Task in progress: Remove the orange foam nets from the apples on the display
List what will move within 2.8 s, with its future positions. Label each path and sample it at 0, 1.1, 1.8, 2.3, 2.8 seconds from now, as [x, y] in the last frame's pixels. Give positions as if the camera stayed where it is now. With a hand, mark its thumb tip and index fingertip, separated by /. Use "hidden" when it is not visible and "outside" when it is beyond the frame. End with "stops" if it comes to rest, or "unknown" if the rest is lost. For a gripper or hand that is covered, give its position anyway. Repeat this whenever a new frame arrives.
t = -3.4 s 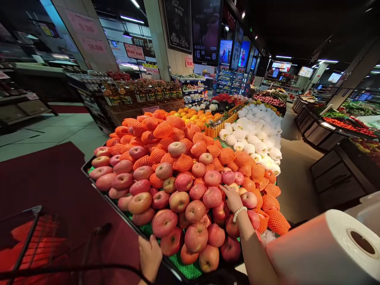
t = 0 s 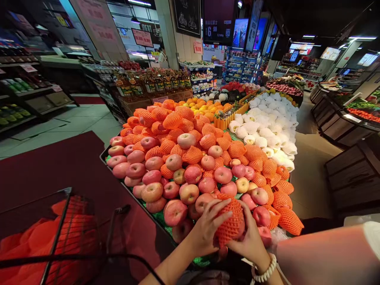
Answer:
orange foam net: [229, 221] [144, 197] [38, 250] hidden hidden
red apple: [233, 222] [242, 199] [240, 198] stops
left hand: [227, 234]/[230, 213] [142, 205]/[114, 201] [39, 253]/[11, 271] unknown
right hand: [224, 238]/[235, 203] [235, 199]/[245, 189] [234, 201]/[247, 187] [222, 232]/[243, 218] [196, 217]/[207, 202]

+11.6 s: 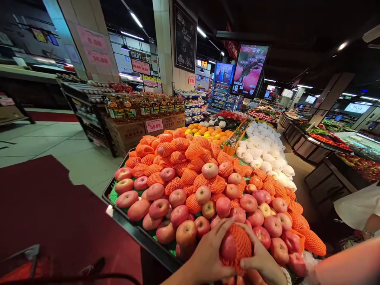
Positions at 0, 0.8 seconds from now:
orange foam net: [239, 247] [253, 245]
left hand: [235, 269]/[232, 220] [228, 261]/[225, 233]
right hand: [243, 260]/[238, 223] [270, 231]/[265, 218]

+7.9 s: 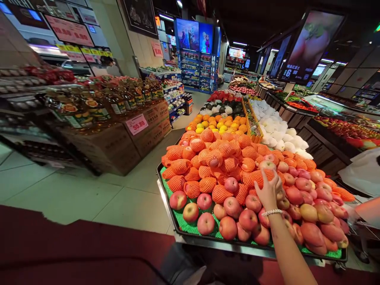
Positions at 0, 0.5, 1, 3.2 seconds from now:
red apple: [232, 207] [230, 205] [232, 212] [252, 219]
apple in orange foam net: [260, 179] [267, 202] [267, 202] [236, 193]
right hand: [257, 180]/[260, 170] [228, 210]/[231, 196] [224, 219]/[234, 200] [270, 236]/[272, 216]

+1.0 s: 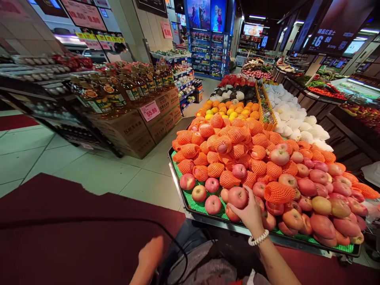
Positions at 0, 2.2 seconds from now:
red apple: [238, 197] [259, 205]
apple in orange foam net: [280, 193] [244, 178]
right hand: [230, 203]/[241, 186] [278, 223]/[281, 204]

